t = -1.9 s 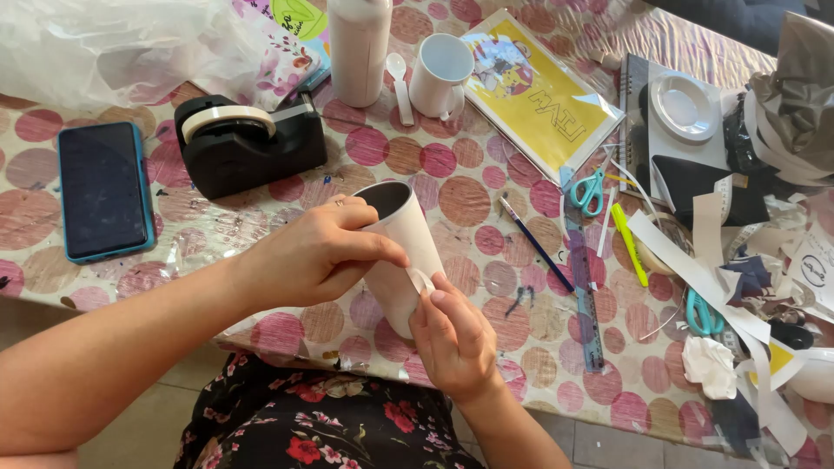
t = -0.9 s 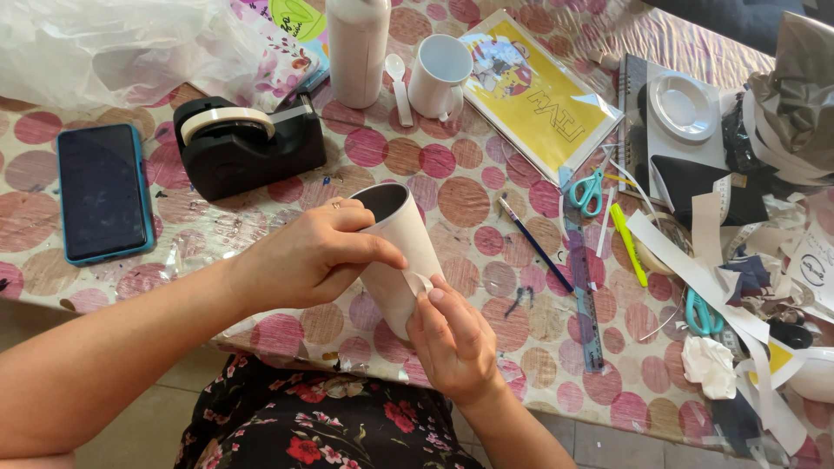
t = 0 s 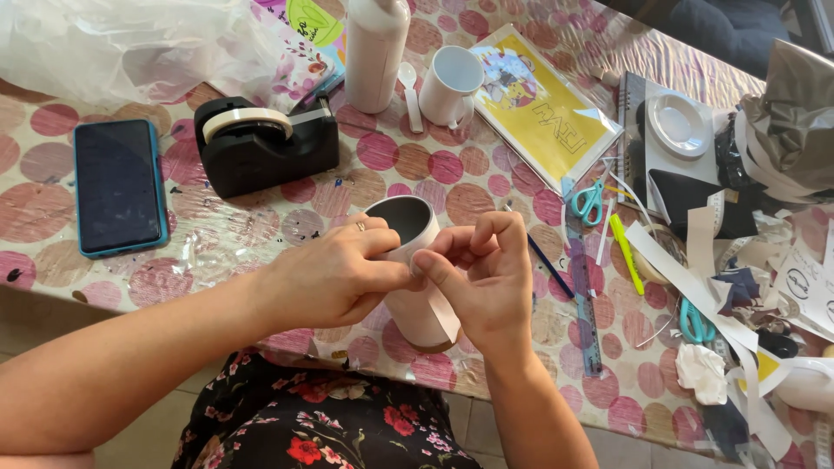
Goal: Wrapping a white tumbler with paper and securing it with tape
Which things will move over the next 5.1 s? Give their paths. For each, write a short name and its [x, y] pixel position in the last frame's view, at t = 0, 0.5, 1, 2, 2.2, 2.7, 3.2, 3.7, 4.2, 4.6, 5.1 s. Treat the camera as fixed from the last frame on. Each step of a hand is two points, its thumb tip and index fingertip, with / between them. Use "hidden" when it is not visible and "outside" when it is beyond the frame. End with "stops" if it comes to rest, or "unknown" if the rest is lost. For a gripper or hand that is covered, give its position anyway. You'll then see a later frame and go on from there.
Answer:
white paper-wrapped tumbler with brown base: [414, 276] [416, 276] [419, 275] [430, 272] [427, 263] [379, 269] [358, 278] [365, 277] stops
left hand: [394, 278]/[407, 286] [400, 277]/[408, 288] [401, 274]/[417, 290] [416, 261]/[432, 281] [399, 238]/[419, 259] [320, 265]/[364, 262] [303, 273]/[336, 260] [349, 294]/[382, 278] [368, 303]/[390, 289] [364, 300]/[389, 290] [373, 301]/[390, 286]
right hand: [418, 255]/[475, 245] [414, 246]/[476, 250] [417, 244]/[462, 218] [436, 231]/[475, 216] [442, 229]/[450, 210] [419, 301]/[430, 281] [404, 296]/[405, 287] [405, 295]/[405, 289] [424, 306]/[450, 279] [416, 304]/[424, 288] [416, 302]/[421, 275]

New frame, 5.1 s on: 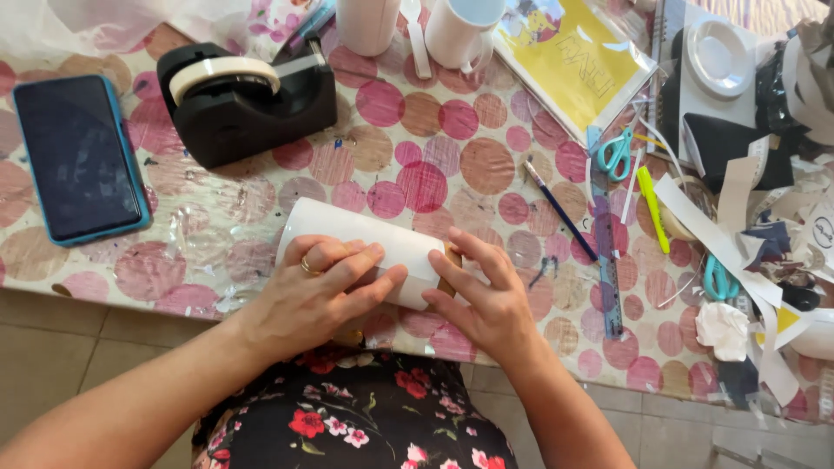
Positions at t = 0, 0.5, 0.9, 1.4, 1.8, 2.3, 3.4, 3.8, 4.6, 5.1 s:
white paper-wrapped tumbler with brown base: [370, 254] [371, 254] [371, 257] [371, 257] [371, 257] [362, 262] [349, 265] stops
left hand: [379, 291]/[398, 273] [387, 306]/[392, 271] [232, 107]/[239, 58] [226, 80]/[259, 69] [237, 81]/[255, 88] [286, 292]/[319, 225] [308, 300]/[332, 271] [305, 301]/[323, 273] [308, 301]/[334, 273] [263, 245]/[268, 171]
right hand: [428, 287]/[433, 259] [410, 325]/[456, 253] [305, 66]/[293, 42] [312, 42]/[344, 59] [346, 59]/[352, 47] [391, 196]/[387, 186] [359, 273]/[362, 274] [359, 268]/[371, 272] [395, 275]/[405, 260] [335, 107]/[337, 109]

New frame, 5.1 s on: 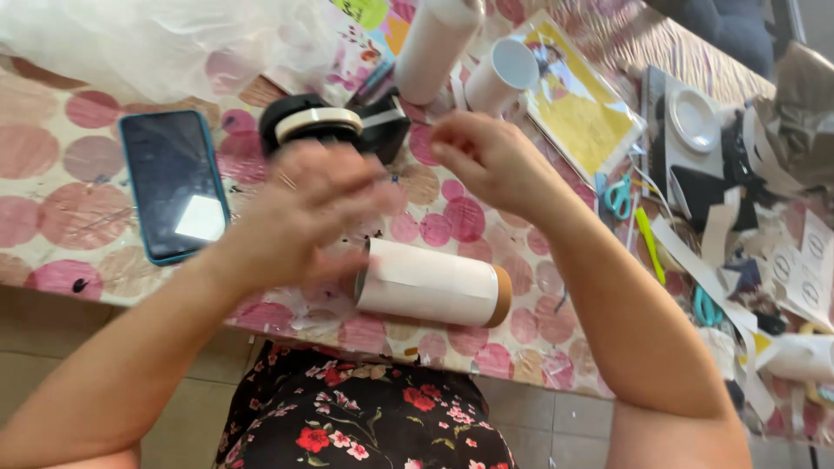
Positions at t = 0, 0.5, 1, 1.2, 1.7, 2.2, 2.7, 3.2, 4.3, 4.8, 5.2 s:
white paper-wrapped tumbler with brown base: [433, 284] [433, 284] [433, 284] [433, 284] [408, 279] [409, 278] [408, 277] [411, 277] [434, 278] stops
left hand: [375, 260]/[396, 199] [322, 143]/[343, 113] [343, 154]/[364, 119] [376, 288]/[396, 217] [374, 307]/[386, 261] [374, 308]/[384, 262] [372, 303]/[386, 267] [371, 303]/[377, 275] [325, 159]/[342, 115] [369, 183]/[393, 119] [405, 299]/[423, 272]
right hand: [437, 150]/[432, 151] [384, 103]/[397, 115] [429, 127]/[429, 121] [458, 178]/[438, 133] [405, 276]/[402, 277] [397, 276]/[398, 278] [397, 272]/[398, 275] [413, 278]/[426, 277] [389, 98]/[392, 102] [442, 124]/[437, 130] [477, 237]/[473, 238]

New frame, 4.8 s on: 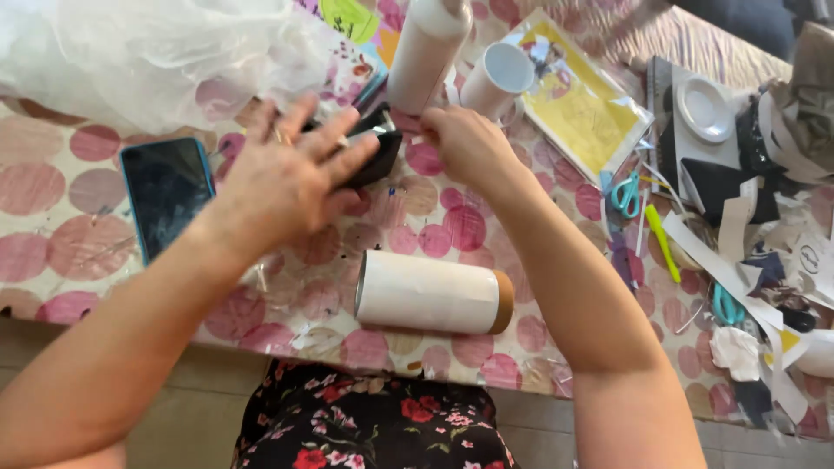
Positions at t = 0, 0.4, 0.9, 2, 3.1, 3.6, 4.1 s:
white paper-wrapped tumbler with brown base: [433, 293] [437, 292] [420, 291] [416, 289] [420, 290] [432, 292] [432, 292]
left hand: [361, 201]/[382, 136] [403, 317]/[420, 288] [401, 318]/[409, 296] [400, 309]/[411, 293] [394, 312]/[402, 295] [346, 220]/[345, 183] [325, 164]/[339, 133]
right hand: [435, 135]/[431, 142] [473, 251]/[469, 251] [443, 292]/[442, 289] [441, 287]/[439, 292] [439, 296]/[452, 286] [429, 156]/[430, 161] [374, 120]/[382, 126]

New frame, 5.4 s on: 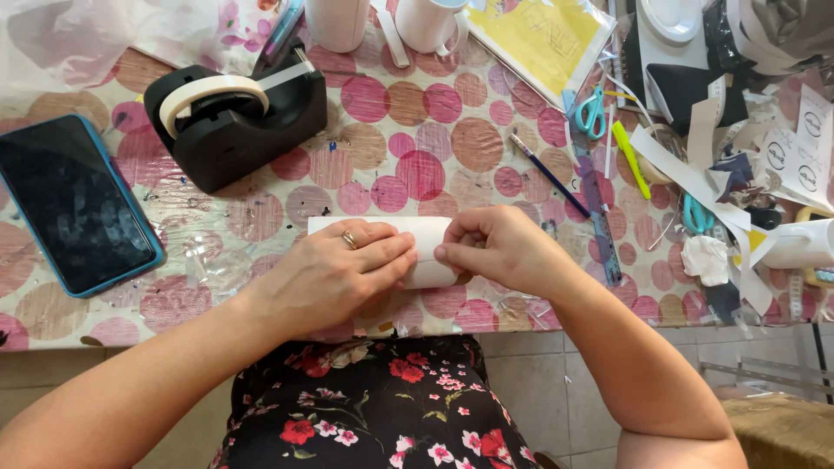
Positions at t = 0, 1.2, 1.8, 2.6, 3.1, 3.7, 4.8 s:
white paper-wrapped tumbler with brown base: [394, 253] [397, 257] [383, 256] [383, 256] [383, 256] [375, 256] [385, 251]
left hand: [401, 280]/[411, 257] [381, 262]/[406, 232] [234, 217]/[218, 169] [258, 129]/[260, 87] [254, 155]/[262, 91] [312, 299]/[305, 233] [319, 296]/[310, 246]
right hand: [443, 256]/[441, 261] [487, 247]/[501, 208] [396, 227]/[368, 158] [311, 57]/[321, 64] [359, 67]/[356, 71] [327, 254]/[325, 257] [443, 223]/[449, 189]

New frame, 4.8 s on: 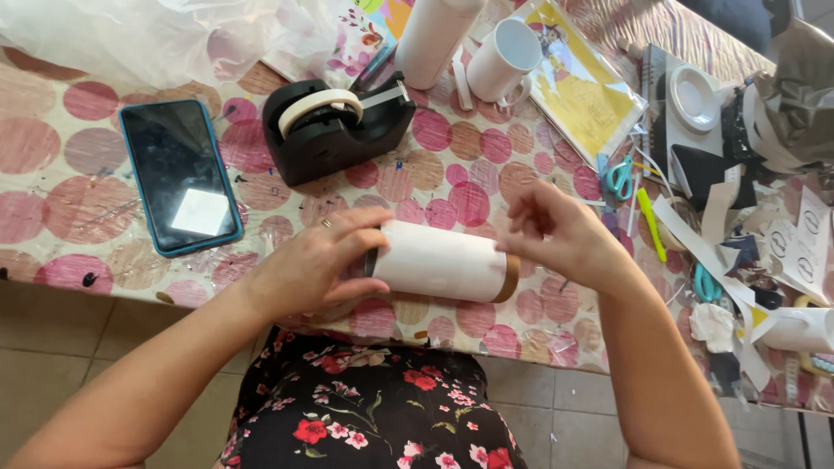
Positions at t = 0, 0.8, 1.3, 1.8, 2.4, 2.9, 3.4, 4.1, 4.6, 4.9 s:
white paper-wrapped tumbler with brown base: [442, 262] [458, 237] [470, 202] [477, 214] [502, 245] [512, 233] [580, 147] [553, 115] [566, 150] [586, 171]
left hand: [387, 289]/[389, 243] [413, 260]/[422, 244] [476, 221]/[460, 155] [497, 245]/[468, 165] [501, 247]/[484, 184] [502, 198]/[512, 196] [575, 110]/[604, 71] [604, 184]/[548, 72] [552, 220]/[549, 122] [565, 273]/[585, 180]
right hand: [502, 244]/[511, 216] [497, 306]/[526, 239] [498, 285]/[503, 239] [486, 308]/[480, 259] [486, 356]/[521, 333] [477, 333]/[553, 288] [541, 260]/[644, 205] [591, 211]/[592, 152] [569, 223]/[567, 168] [619, 228]/[584, 186]

